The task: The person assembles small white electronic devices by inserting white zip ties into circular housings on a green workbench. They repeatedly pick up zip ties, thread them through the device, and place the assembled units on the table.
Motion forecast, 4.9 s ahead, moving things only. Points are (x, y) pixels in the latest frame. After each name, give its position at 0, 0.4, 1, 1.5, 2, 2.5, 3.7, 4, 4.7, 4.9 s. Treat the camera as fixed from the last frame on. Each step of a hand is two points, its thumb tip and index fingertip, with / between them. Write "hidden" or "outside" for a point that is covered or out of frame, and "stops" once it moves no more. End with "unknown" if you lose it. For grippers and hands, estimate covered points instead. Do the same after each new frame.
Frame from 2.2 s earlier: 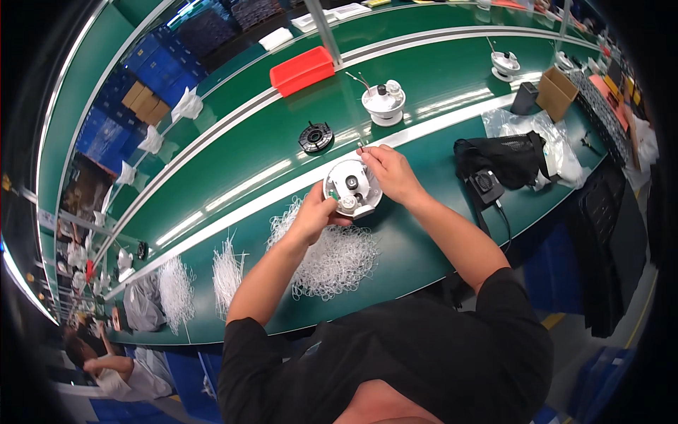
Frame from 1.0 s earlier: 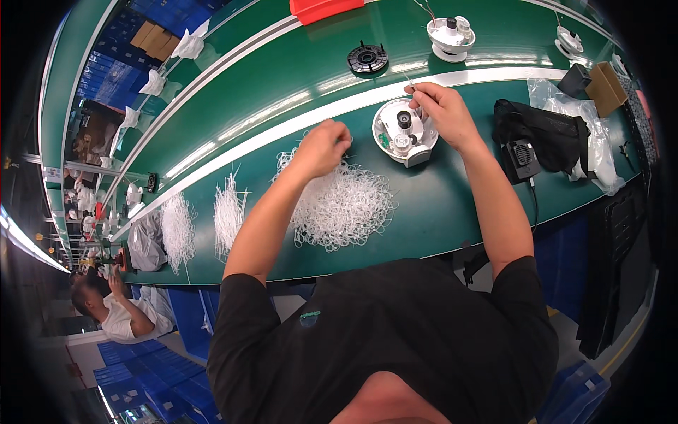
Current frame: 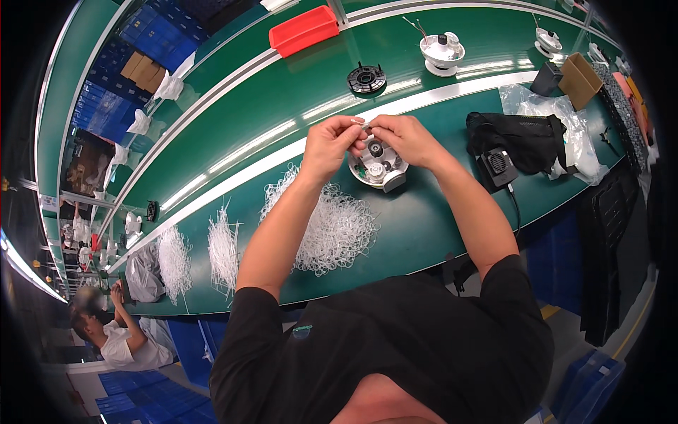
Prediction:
white round device housing: (379, 161) (379, 160) (382, 158) (384, 158) (381, 158) (323, 93) (311, 96) stops
left hand: (358, 126)/(362, 121) (368, 131)/(370, 130) (367, 144)/(372, 138) (368, 141)/(367, 137) (363, 143)/(354, 136) (305, 100)/(311, 103) (281, 168)/(291, 161) (249, 229)/(252, 218) (258, 233)/(256, 232) (231, 220)/(230, 222)
right hand: (377, 131)/(372, 131) (380, 128)/(372, 121) (395, 110)/(389, 117) (385, 143)/(385, 135) (395, 120)/(394, 117) (400, 122)/(402, 121) (359, 161)/(352, 150) (370, 158)/(364, 149) (373, 155)/(370, 149) (368, 156)/(366, 149)

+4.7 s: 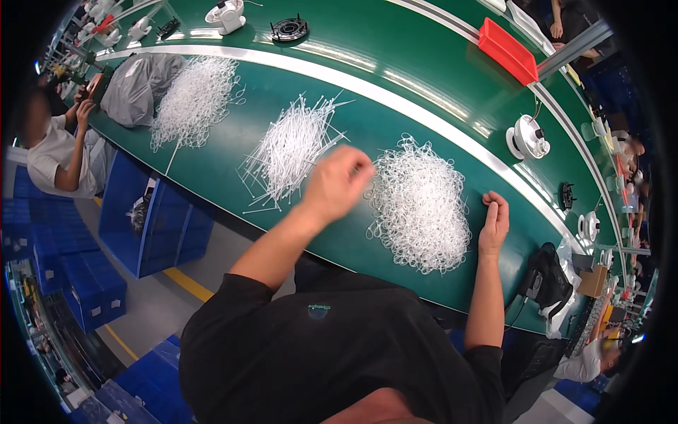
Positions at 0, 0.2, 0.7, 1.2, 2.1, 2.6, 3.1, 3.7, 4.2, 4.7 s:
white zip tie: hidden hidden hidden hidden (452, 192) (448, 179) (445, 179) (447, 186) hidden hidden
left hand: (369, 170)/(366, 166) (328, 120)/(322, 119) (326, 110)/(321, 108) (326, 109)/(323, 108) (446, 179)/(448, 173) (438, 173)/(438, 167) (435, 178)/(435, 171) (439, 187)/(443, 182) (333, 106)/(327, 103) (358, 101)/(353, 103)
right hand: (493, 203)/(491, 194) (488, 198)/(488, 190) (483, 201)/(486, 192) (484, 204)/(486, 197) (456, 196)/(462, 186) (455, 187)/(461, 183) (452, 188)/(457, 183) (450, 191)/(461, 190) (454, 197)/(461, 196) (453, 194)/(460, 189)

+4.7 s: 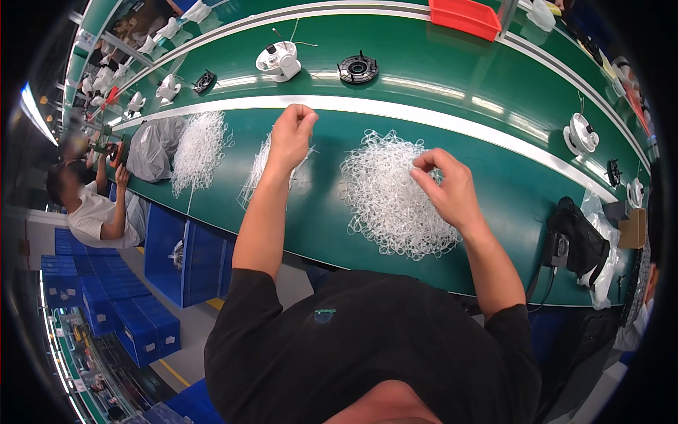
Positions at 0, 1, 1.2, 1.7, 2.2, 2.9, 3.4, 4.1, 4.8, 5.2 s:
white zip tie: (300, 119) (387, 160) (387, 163) (390, 164) hidden hidden hidden hidden hidden hidden
white zip tie: hidden hidden hidden hidden hidden hidden (344, 118) (395, 157) (390, 158) hidden
left hand: (314, 116)/(312, 120) (376, 155)/(377, 149) (377, 157)/(378, 152) (381, 163)/(382, 158) (375, 165)/(375, 163) (302, 121)/(299, 121) (339, 122)/(338, 120) (389, 159)/(388, 156) (386, 162)/(386, 157) (356, 141)/(352, 139)
right hand: (415, 172)/(421, 166) (396, 168)/(397, 162) (397, 169)/(397, 163) (398, 170)/(398, 165) (400, 180)/(403, 174) (415, 181)/(418, 177) (393, 166)/(398, 151) (403, 158)/(409, 149) (399, 163)/(400, 159) (405, 167)/(408, 162)

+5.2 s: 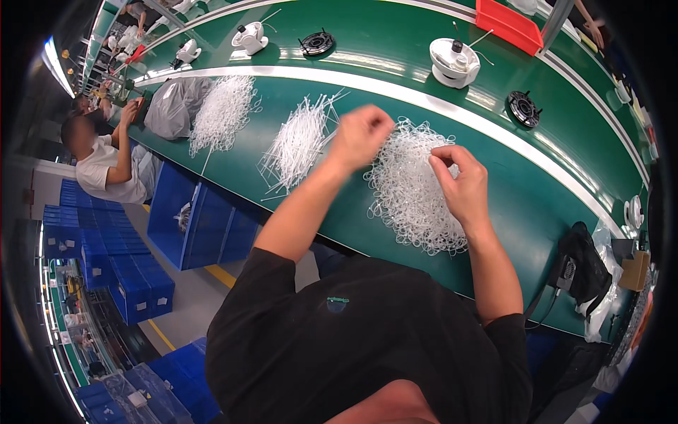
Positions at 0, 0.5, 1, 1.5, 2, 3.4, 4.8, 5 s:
white round device housing: (454, 63) (454, 63) (454, 63) (454, 63) (454, 63) (454, 63) (454, 63) (586, 135)
white zip tie: hidden hidden hidden (334, 97) (425, 138) (454, 147) hidden hidden
left hand: (388, 125)/(384, 123) (329, 100)/(322, 100) (330, 94)/(324, 95) (328, 85)/(323, 85) (410, 121)/(413, 117) (448, 145)/(445, 139) (443, 156)/(444, 152) (431, 151)/(434, 148)
right hand: (436, 159)/(438, 154) (443, 163)/(445, 160) (441, 165)/(445, 163) (445, 168)/(449, 164) (428, 149)/(435, 138) (464, 152)/(469, 146) (499, 134)/(509, 129) (554, 126)/(555, 122)

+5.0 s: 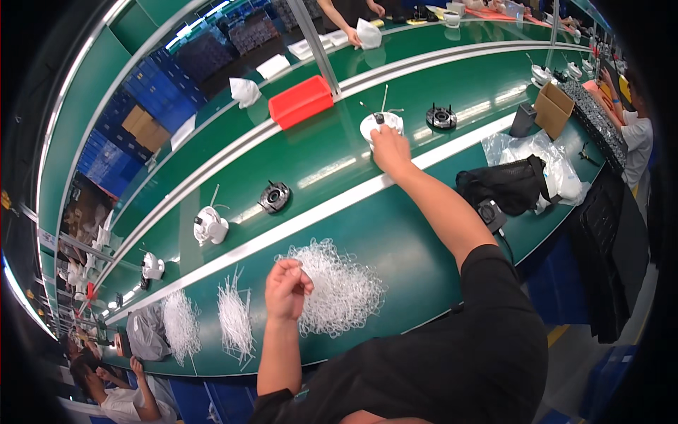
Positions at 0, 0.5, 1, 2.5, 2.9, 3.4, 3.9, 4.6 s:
white round device housing: (381, 129) (389, 173) (395, 213) (403, 219) stops
white zip tie: hidden hidden (355, 224) (356, 190) (373, 187) (381, 191) (385, 195) (390, 199)
left hand: (295, 269)/(297, 265) (306, 266)/(311, 254) (351, 228)/(353, 228) (355, 195)/(354, 193) (368, 185)/(369, 181) (380, 195)/(376, 197) (385, 206)/(380, 205) (379, 204)/(373, 203)
right hand: (375, 145)/(374, 140) (402, 189)/(394, 184) (415, 193)/(422, 191) (385, 190)/(384, 192) (382, 192)/(383, 193) (386, 190)/(383, 188) (394, 192)/(391, 194) (404, 203)/(399, 197)

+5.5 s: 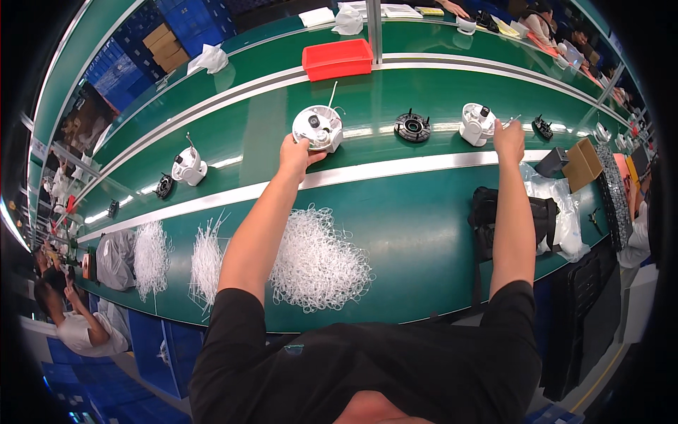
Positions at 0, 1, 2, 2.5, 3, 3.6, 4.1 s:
white round device housing: (477, 124) (543, 153) stops
white round device housing: (318, 129) (379, 206) (390, 208) (399, 212) (404, 211) (407, 213) (418, 228)
left hand: (308, 141)/(307, 132) (342, 184)/(350, 170) (343, 194)/(348, 180) (348, 198)/(356, 184) (348, 199)/(354, 182) (349, 200)/(348, 177) (357, 210)/(358, 188)
right hand: (498, 121)/(502, 129) (389, 183)/(388, 167) (390, 190)/(391, 183) (400, 182)/(402, 187) (401, 186)/(398, 193) (400, 190)/(399, 194) (423, 170)/(414, 173)

